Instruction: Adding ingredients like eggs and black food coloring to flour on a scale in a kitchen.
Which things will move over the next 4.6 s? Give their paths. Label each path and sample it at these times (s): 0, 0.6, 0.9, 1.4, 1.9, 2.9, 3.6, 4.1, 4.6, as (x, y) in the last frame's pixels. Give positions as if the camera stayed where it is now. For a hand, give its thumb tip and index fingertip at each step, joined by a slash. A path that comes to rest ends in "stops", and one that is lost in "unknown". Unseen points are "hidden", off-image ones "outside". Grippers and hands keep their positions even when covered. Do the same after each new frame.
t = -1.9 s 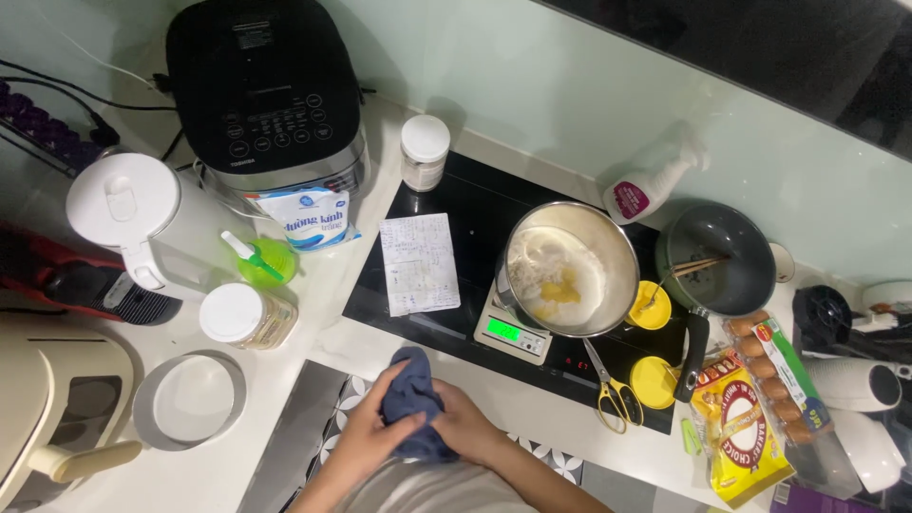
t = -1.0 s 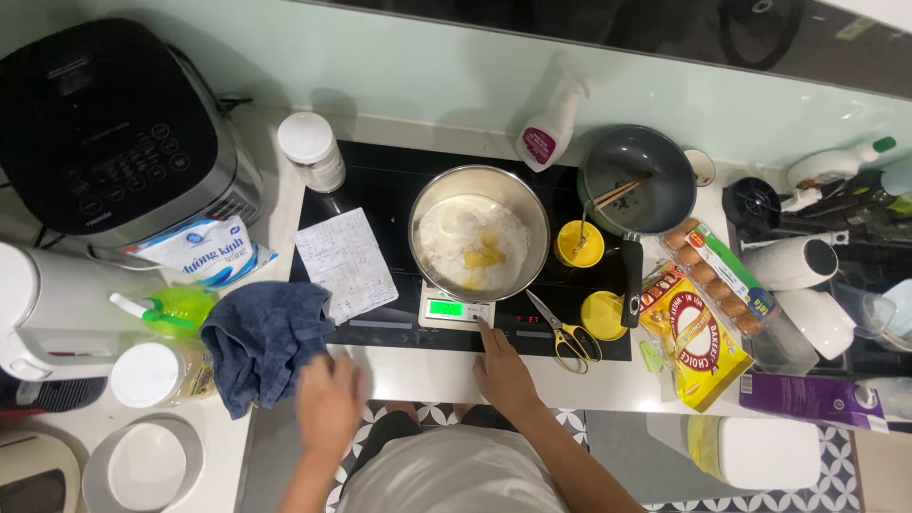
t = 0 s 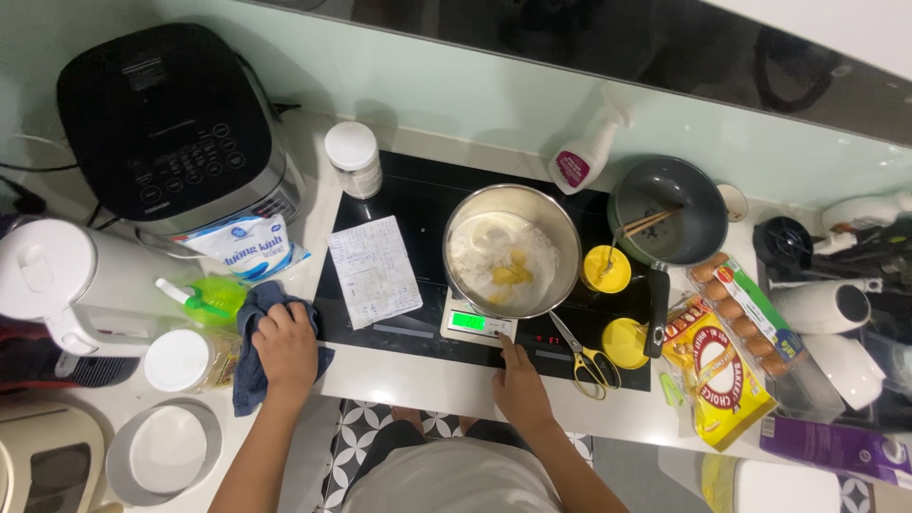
blue cloth: (271, 346) (271, 375) stops
brown egg: hidden hidden hidden hidden hidden (786, 357) (630, 398) (383, 404) (478, 329)
clear plastic egg carton: (747, 313) (747, 313) (749, 291) (729, 269) (715, 267) (719, 265) (749, 306) stops
left hand: (296, 325)/(290, 314) (445, 361)/(448, 347) (568, 402)/(574, 391) (770, 331)/(814, 319) (765, 339)/(781, 328) (752, 328)/(776, 331) (646, 426)/(657, 382) (397, 409)/(373, 386) (468, 337)/(473, 313)
right hand: (502, 375)/(502, 334) (608, 370)/(618, 352) (756, 342)/(808, 312) (752, 330)/(801, 331) (761, 336)/(797, 330) (775, 356)/(800, 359) (630, 400)/(631, 368) (523, 406)/(518, 381) (534, 334)/(524, 313)

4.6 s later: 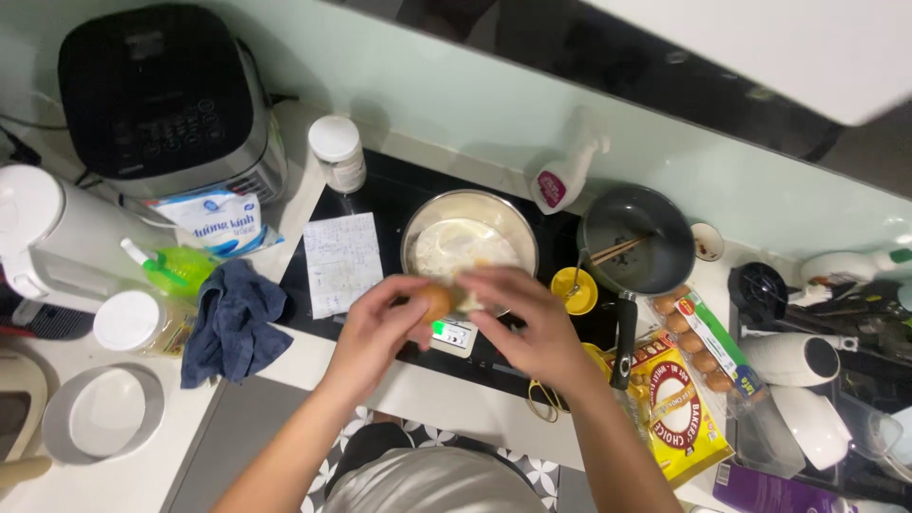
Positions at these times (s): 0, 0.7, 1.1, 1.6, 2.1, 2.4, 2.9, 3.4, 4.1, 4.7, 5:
brown egg: (432, 301) (479, 255) (477, 248) (476, 247) (488, 237) (478, 235) (453, 217) (662, 339) outside hidden hidden
clear plastic egg carton: (708, 345) (708, 345) (708, 345) (708, 345) (708, 345) (708, 345) (708, 345) (708, 345) (708, 345) (723, 336) (724, 331)
left hand: (420, 305)/(431, 287) (480, 267)/(479, 246) (476, 263)/(472, 232) (469, 263)/(473, 230) (453, 257)/(483, 223) (462, 256)/(479, 198) (467, 235)/(455, 205) (663, 368)/(677, 329) outside (698, 373)/(752, 360) (699, 377)/(744, 358)
right hand: (477, 306)/(469, 282) (487, 278)/(483, 249) (482, 261)/(482, 233) (488, 260)/(486, 232) (496, 251)/(492, 231) (503, 232)/(508, 212) (540, 278)/(555, 261) outside outside (711, 404)/(737, 409) (715, 393)/(734, 402)

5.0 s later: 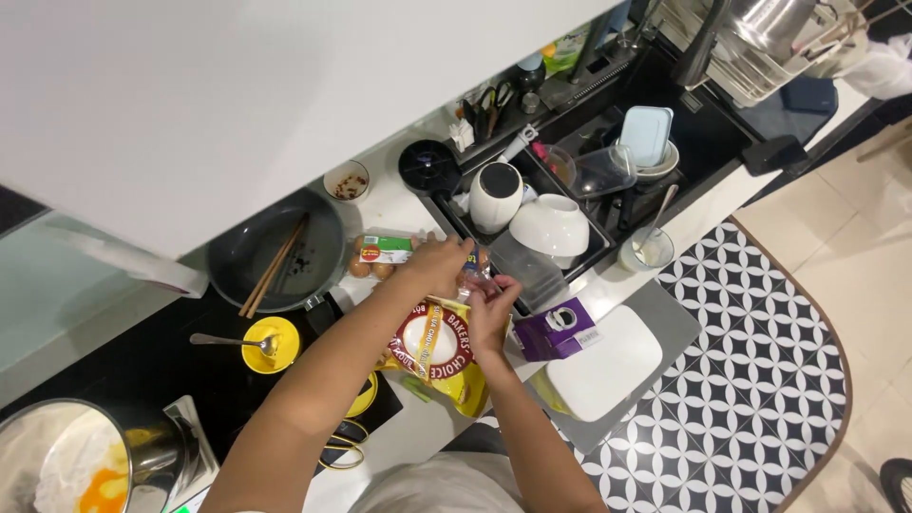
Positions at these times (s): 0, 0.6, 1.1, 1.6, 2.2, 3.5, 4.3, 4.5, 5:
brown egg (later its larger shell half): hidden hidden (465, 286) (462, 337) outside outside (89, 480) stops
clear plastic egg carton: (418, 256) (417, 258) (417, 255) (409, 276) (398, 294) stops
left hand: (452, 294)/(468, 243) (453, 285)/(467, 245) (448, 281)/(469, 236) (432, 315)/(447, 278) outside outside (84, 492)/(82, 484) (75, 490)/(84, 487) (75, 491)/(91, 477)
right hand: (476, 289)/(494, 279) (448, 280)/(470, 276) (462, 291)/(474, 276) (468, 337)/(474, 328) outside outside (115, 469)/(104, 450) (125, 456)/(120, 441) (120, 447)/(117, 441)

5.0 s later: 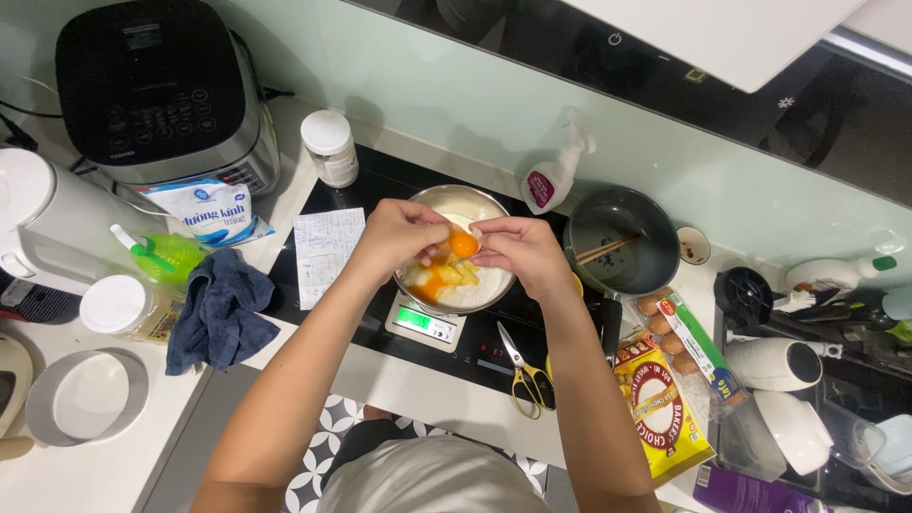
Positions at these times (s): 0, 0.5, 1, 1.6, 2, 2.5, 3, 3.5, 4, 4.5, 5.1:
brown egg (later its larger shell half): (449, 235) (452, 229) (456, 197) (472, 191) (448, 215) (479, 218) (537, 231) (788, 459) outside outside outside
smaller eggshell half: (480, 242) (501, 225) (510, 221) (486, 230) (491, 216) (499, 207) (715, 402) outside (713, 508) hidden hidden
left hand: (443, 231)/(445, 231) (433, 227)/(447, 217) (435, 193)/(452, 184) (450, 185)/(469, 180) (434, 215)/(442, 206) (465, 222)/(476, 211) (513, 236)/(531, 218) (764, 459)/(777, 442) outside outside outside
right hand: (483, 236)/(474, 228) (502, 242)/(495, 217) (515, 230)/(515, 206) (499, 240)/(495, 220) (508, 227)/(499, 201) (507, 218)/(502, 193) (726, 432)/(740, 401) outside (733, 508)/(727, 503) outside/(715, 503) outside

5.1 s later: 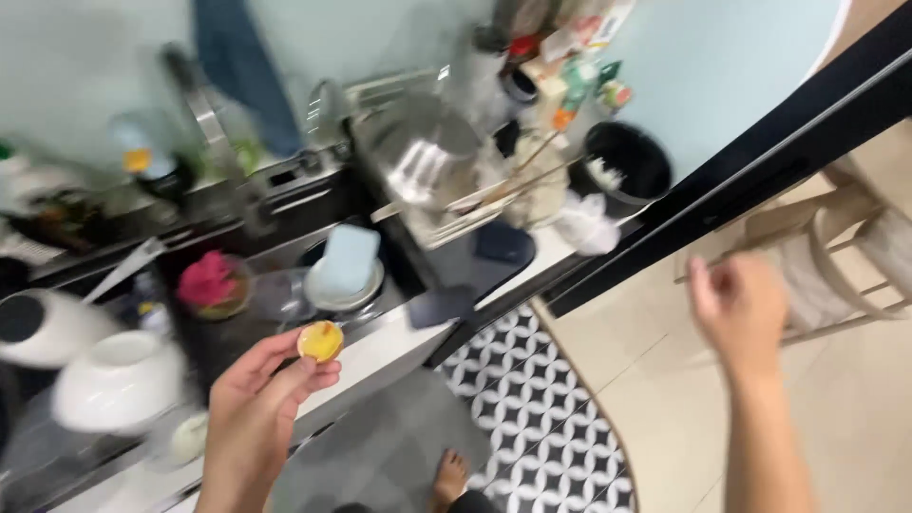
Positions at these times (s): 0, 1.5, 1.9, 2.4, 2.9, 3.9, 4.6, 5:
brown egg (later its larger shell half): (321, 342) (718, 168) (752, 161) (750, 153) (652, 189) (291, 332) (308, 332) (335, 318)
refrigerator door: (755, 178) outside outside outside hidden hidden hidden hidden
glass jar with gold lid: hidden outside outside (874, 115) (855, 113) (367, 359) (357, 359) (336, 362)
left hand: (303, 365)/(312, 338) (712, 167)/(708, 157) (747, 165)/(742, 153) (753, 157)/(735, 147) (656, 203)/(636, 186) (294, 349)/(282, 334) (303, 343)/(303, 330) (329, 329)/(331, 316)
right hand: (691, 265)/(718, 293) outside outside (842, 125)/(880, 121) (799, 165)/(802, 94) (391, 391)/(334, 338) (364, 392)/(331, 327) (344, 391)/(311, 332)

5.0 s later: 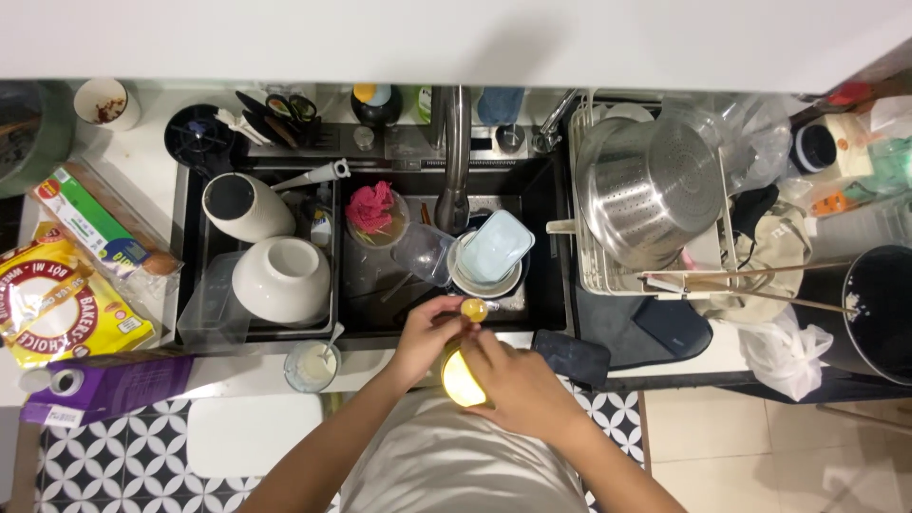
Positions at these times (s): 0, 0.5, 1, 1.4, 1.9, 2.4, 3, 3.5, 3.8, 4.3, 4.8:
brown egg (later its larger shell half): (473, 309) (495, 324) (493, 325) (492, 320) (458, 292) (455, 290) (432, 280) (388, 348) (381, 341) (373, 336) (371, 336)
glass jar with gold lid: (466, 375) (453, 378) (459, 364) (461, 360) (465, 367) (464, 366) (524, 401) (540, 392) (533, 379) stops
left hand: (463, 319)/(469, 304) (485, 327)/(493, 315) (486, 328)/(494, 319) (485, 323)/(493, 314) (449, 303)/(455, 286) (435, 318)/(429, 292) (501, 433)/(540, 397) (552, 445)/(563, 419) (558, 428)/(557, 392) (579, 434)/(551, 371) (573, 417)/(533, 362)
right hand: (465, 415)/(463, 343) (457, 408)/(440, 354) (475, 395)/(444, 389) (485, 399)/(453, 397) (473, 357)/(461, 304) (453, 310)/(450, 276) (432, 303)/(425, 269) (395, 369)/(378, 342) (389, 363)/(373, 334) (383, 361)/(364, 328) (381, 361)/(360, 327)

